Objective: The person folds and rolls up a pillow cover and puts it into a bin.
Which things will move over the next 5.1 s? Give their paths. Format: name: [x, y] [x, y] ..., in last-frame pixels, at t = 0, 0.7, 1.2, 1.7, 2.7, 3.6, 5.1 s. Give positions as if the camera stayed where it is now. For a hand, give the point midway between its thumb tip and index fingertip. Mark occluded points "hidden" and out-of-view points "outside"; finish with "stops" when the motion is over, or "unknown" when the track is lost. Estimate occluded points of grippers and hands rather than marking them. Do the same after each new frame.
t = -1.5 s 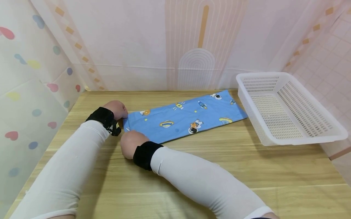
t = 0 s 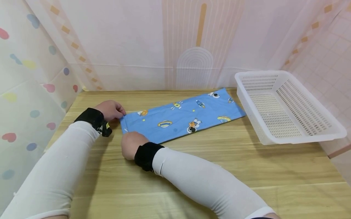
left hand: [116, 116] [118, 116] [120, 116] [120, 116] [121, 116] [121, 118] [126, 114]
right hand: [121, 150] [121, 151] [123, 149] [125, 142] [126, 152] [125, 148] [134, 143]

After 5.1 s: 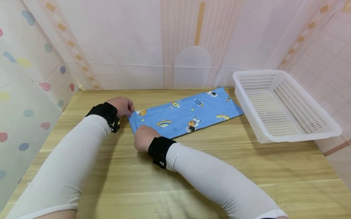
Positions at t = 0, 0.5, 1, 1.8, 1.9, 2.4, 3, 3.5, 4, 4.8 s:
right hand: [133, 142] [135, 143] [132, 145] [133, 144] [133, 145] [137, 146] [136, 140] stops

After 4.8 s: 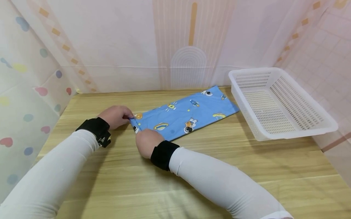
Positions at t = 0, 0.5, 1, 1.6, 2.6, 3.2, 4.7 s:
left hand: [125, 121] [125, 122] [125, 125] [126, 124] [131, 118] [133, 120] [133, 121]
right hand: [135, 143] [139, 146] [140, 146] [143, 147] [146, 145] [144, 141] [146, 145]

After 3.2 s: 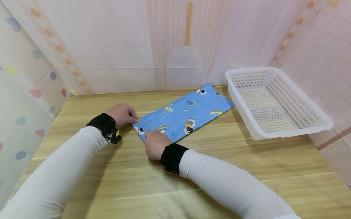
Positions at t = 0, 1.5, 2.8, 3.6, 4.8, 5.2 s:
right hand: [140, 143] [143, 147] [146, 146] [147, 141] [151, 148] [150, 146]

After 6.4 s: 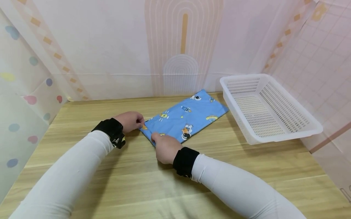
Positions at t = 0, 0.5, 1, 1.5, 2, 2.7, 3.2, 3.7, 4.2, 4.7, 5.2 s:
right hand: [148, 146] [150, 148] [154, 150] [153, 150] [153, 147] [155, 147] [157, 146] [155, 143] [155, 140] [158, 141] [162, 140]

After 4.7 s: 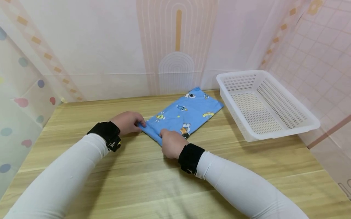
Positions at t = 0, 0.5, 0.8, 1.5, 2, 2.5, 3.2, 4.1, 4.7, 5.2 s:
blue patterned pillow cover: [181, 118] [181, 117] [181, 118] [181, 117] [181, 117] [181, 117] [169, 122] [177, 126] stops
left hand: [136, 129] [137, 128] [138, 127] [139, 126] [138, 130] [138, 130] [133, 150] [157, 161] [159, 156] [158, 156]
right hand: [155, 141] [159, 140] [160, 142] [161, 145] [161, 145] [162, 145] [167, 148] [193, 152] [193, 152] [191, 147]

